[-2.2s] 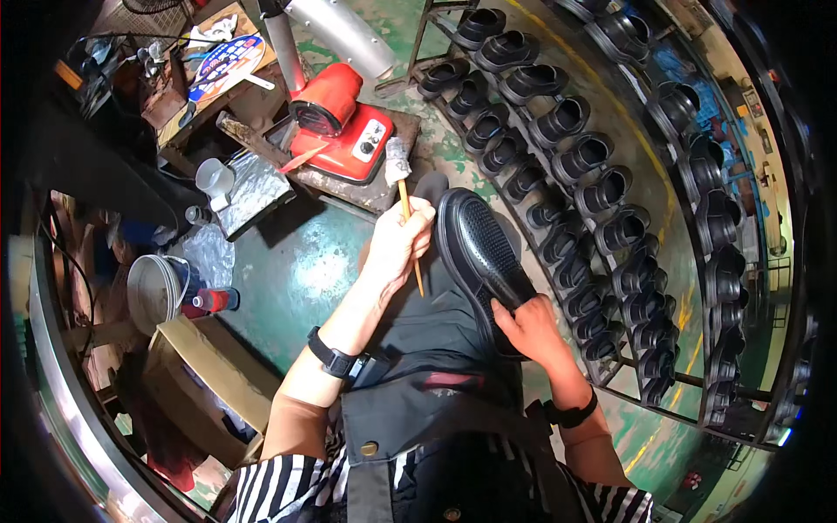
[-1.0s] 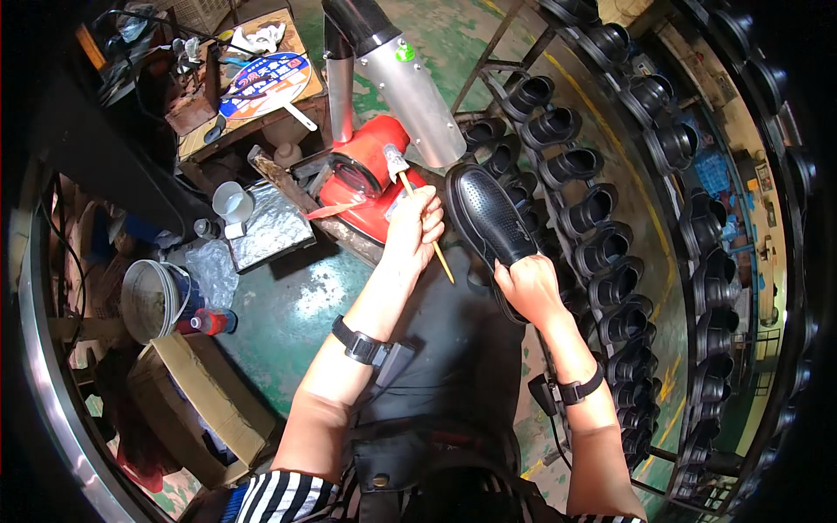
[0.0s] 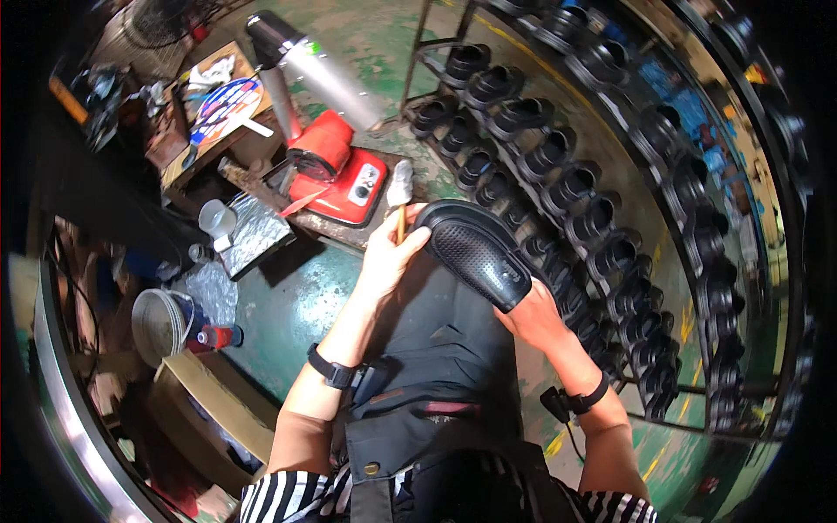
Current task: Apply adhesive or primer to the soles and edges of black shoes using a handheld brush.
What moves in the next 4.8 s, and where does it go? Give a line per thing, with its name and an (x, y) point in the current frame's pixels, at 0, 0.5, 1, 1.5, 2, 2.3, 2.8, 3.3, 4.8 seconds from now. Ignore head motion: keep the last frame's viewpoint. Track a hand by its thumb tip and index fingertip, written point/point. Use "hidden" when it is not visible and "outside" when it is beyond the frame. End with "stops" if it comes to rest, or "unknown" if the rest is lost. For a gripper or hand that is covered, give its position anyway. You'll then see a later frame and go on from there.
wooden-handled brush with wrapped tip: (400, 216) (432, 253) (483, 270) (510, 295) (503, 287) (490, 289) (454, 291) (390, 244) (382, 253)
black slip-on shoe: (481, 255) (536, 293) (552, 338) (591, 409) (605, 393) (613, 383) stops
black slip-on shoe: hidden hidden (636, 382) (616, 378) (603, 375) (592, 376) (590, 278) (418, 170) (400, 171)
left hand: (429, 231)/(424, 206) (453, 274)/(449, 248) (486, 285)/(490, 268) (511, 304)/(511, 299) (505, 295)/(504, 295) (497, 299)/(497, 297) (462, 272)/(474, 278) (375, 224)/(404, 224) (359, 209)/(389, 204)
right hand: (498, 307)/(496, 285) (522, 334)/(520, 321) (536, 353)/(538, 354) (584, 407)/(582, 413) (576, 378)/(581, 373) (555, 379)/(561, 382) (512, 323)/(526, 312) (408, 244)/(419, 228) (482, 132)/(465, 132)

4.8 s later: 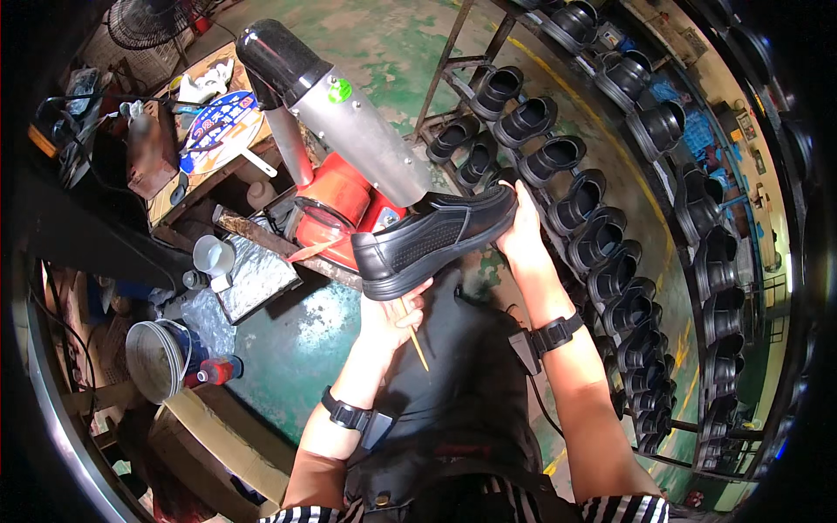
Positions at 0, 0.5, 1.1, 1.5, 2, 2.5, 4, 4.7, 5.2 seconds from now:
wooden-handled brush with wrapped tip: (405, 320) (405, 320) (406, 305) (395, 293) (420, 321) (461, 361) (498, 392) (512, 353) (587, 354)
black slip-on shoe: (434, 239) (421, 235) (449, 257) (439, 263) (481, 297) (530, 353) (561, 388) (617, 392) (616, 421)
left hand: (379, 268)/(415, 266) (378, 277)/(411, 272) (386, 268)/(431, 261) (404, 276)/(411, 253) (446, 321)/(439, 292) (487, 372)/(479, 338) (511, 400)/(514, 379) (521, 358)/(518, 360) (598, 358)/(592, 359)
right hand: (518, 181)/(500, 180) (501, 152)/(483, 158) (520, 192)/(503, 186) (507, 239)/(494, 233) (517, 291)/(499, 293) (515, 326)/(516, 322) (559, 352)/(541, 363) (559, 400)/(581, 381) (556, 435)/(576, 417)

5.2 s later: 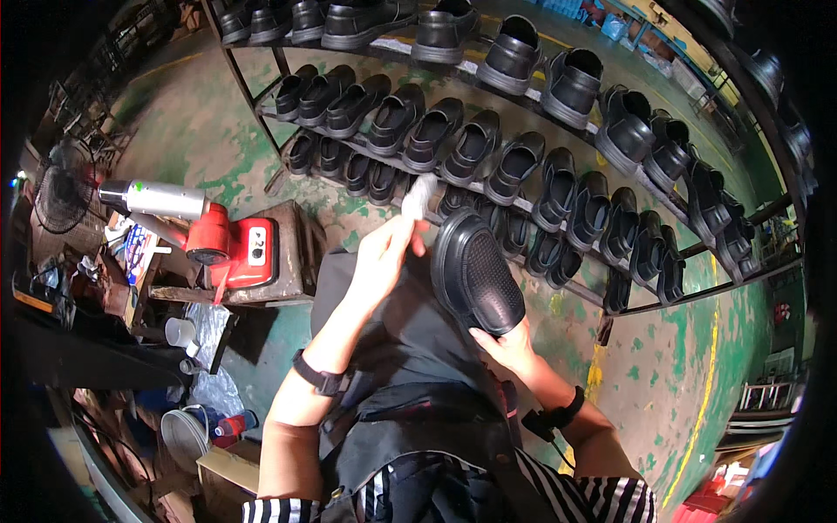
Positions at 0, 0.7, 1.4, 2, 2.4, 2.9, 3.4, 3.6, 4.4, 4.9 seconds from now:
wooden-handled brush with wrapped tip: (403, 229) (370, 323) (339, 301) (343, 307) (342, 315) (323, 323) (323, 326) (350, 316) (364, 298) (363, 308)
black slip-on shoe: (477, 275) (442, 303) (420, 306) (403, 317) (399, 322) (403, 330) (412, 338) (424, 340) (580, 309) (593, 278)
left hand: (413, 225)/(423, 230) (381, 329)/(366, 329) (343, 302)/(342, 305) (349, 308)/(334, 319) (344, 318)/(331, 329) (338, 316)/(322, 325) (339, 321)/(324, 326) (366, 313)/(348, 313) (369, 290)/(364, 291) (372, 303)/(365, 304)
right hand: (474, 330)/(479, 299) (465, 359)/(461, 331) (448, 351)/(446, 323) (431, 356)/(425, 332) (430, 355)/(426, 339) (424, 364)/(416, 354) (420, 381)/(412, 366) (416, 375)/(409, 359) (579, 310)/(579, 315) (543, 294)/(553, 285)

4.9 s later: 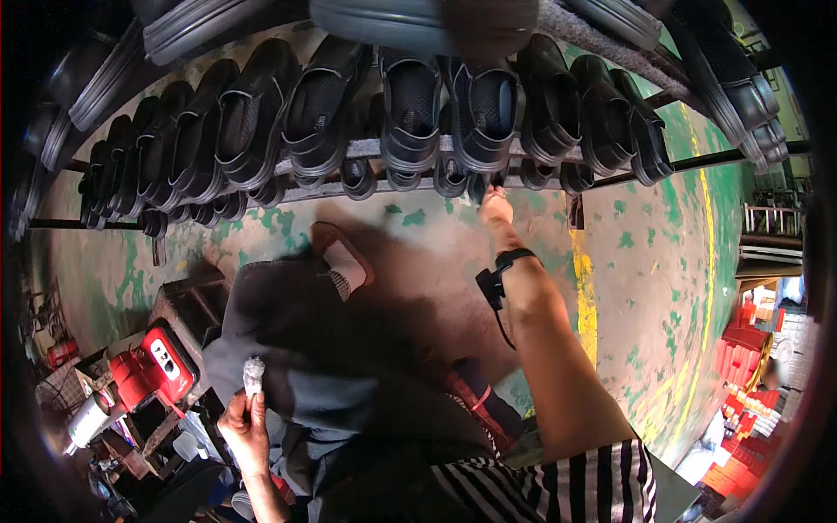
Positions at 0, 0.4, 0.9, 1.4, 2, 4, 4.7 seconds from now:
wooden-handled brush with wrapped tip: (252, 405) (236, 404) (216, 405) (185, 418) (206, 422) (201, 421) (236, 423)
black slip-on shoe: (481, 186) (422, 285) (146, 426) (135, 425) (141, 390) (144, 376) (156, 386)
left hand: (256, 395)/(253, 397) (236, 394)/(254, 381) (200, 407)/(210, 384) (169, 415)/(161, 394) (168, 398)/(160, 383) (163, 401)/(157, 384) (191, 405)/(190, 384)
right hand: (479, 205)/(488, 187) (438, 275)/(441, 277) (218, 431)/(213, 418) (125, 341)/(119, 329) (123, 274)/(119, 291) (130, 268)/(128, 288) (123, 284)/(123, 294)

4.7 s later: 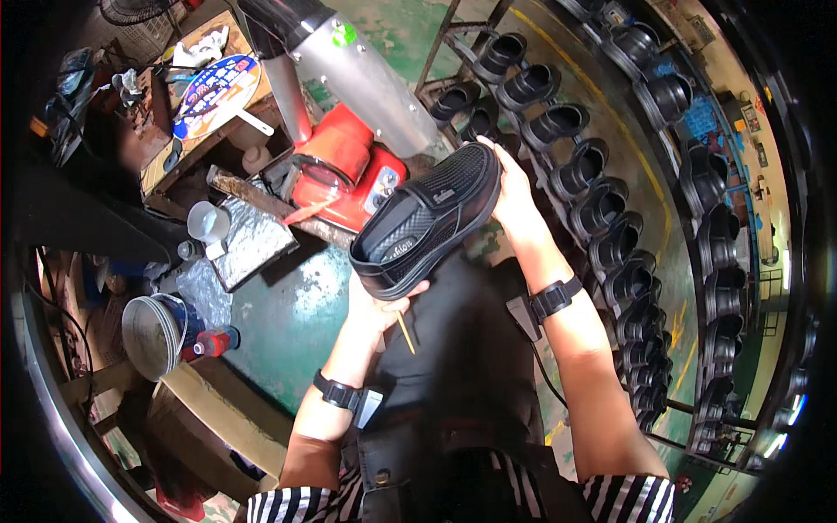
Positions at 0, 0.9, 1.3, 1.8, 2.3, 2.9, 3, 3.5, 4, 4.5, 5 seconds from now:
wooden-handled brush with wrapped tip: (402, 323) (497, 321) (540, 338) (612, 315) (569, 321) (541, 312) (539, 312) (522, 332) (465, 312) (406, 276) (384, 331)
black slip-on shoe: (426, 220) (583, 315) (614, 330) (631, 383) (574, 387) (600, 369) (604, 366) (604, 366) hidden hidden hidden
black slip-on shoe: hidden (587, 338) (587, 338) (587, 338) (587, 338) (580, 340) (578, 343) (614, 376) (553, 296) (459, 228) (472, 293)
left hand: (362, 251)/(400, 246) (522, 337)/(526, 293) (559, 355)/(565, 323) (622, 331)/(620, 317) (573, 328)/(573, 327) (545, 317)/(543, 319) (543, 318)/(542, 319) (534, 333)/(530, 337) (466, 293)/(482, 285) (401, 262)/(422, 252) (404, 347)/(402, 300)
right hand: (497, 147)/(477, 140) (598, 327)/(572, 311) (593, 348)/(599, 329) (577, 385)/(589, 377) (567, 377)/(562, 377) (553, 339)/(557, 336) (551, 343)/(553, 341) (579, 365)/(581, 367) (517, 333)/(517, 337) (451, 307)/(447, 308) (505, 211)/(508, 182)

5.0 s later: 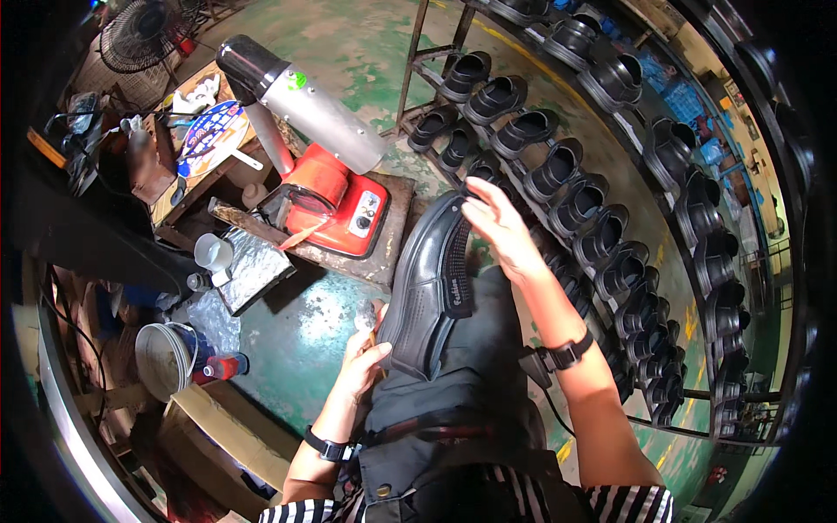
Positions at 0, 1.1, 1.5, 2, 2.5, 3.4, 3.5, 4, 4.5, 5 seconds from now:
wooden-handled brush with wrapped tip: (370, 337) (361, 323) (364, 344) (362, 342) (359, 328) (359, 328) (362, 329) (356, 321) (357, 316) (360, 335)
black slip-on shoe: (429, 284) (403, 271) (416, 296) (413, 303) (408, 293) (406, 287) (408, 287) (403, 274) (404, 270) (411, 296)
left hand: (388, 350)/(387, 309) (375, 328)/(374, 297) (382, 352)/(381, 317) (376, 352)/(378, 319) (373, 342)/(377, 306) (373, 337)/(372, 303) (376, 338)/(375, 304) (371, 327)/(371, 293) (372, 322)/(373, 289) (373, 344)/(378, 307)
right hand: (465, 213)/(468, 188) (452, 201)/(452, 191) (455, 228)/(455, 221) (452, 229)/(458, 223) (447, 221)/(450, 214) (442, 216)/(443, 205) (444, 218)/(445, 209) (434, 197)/(437, 192) (432, 192)/(434, 189) (486, 223)/(486, 213)

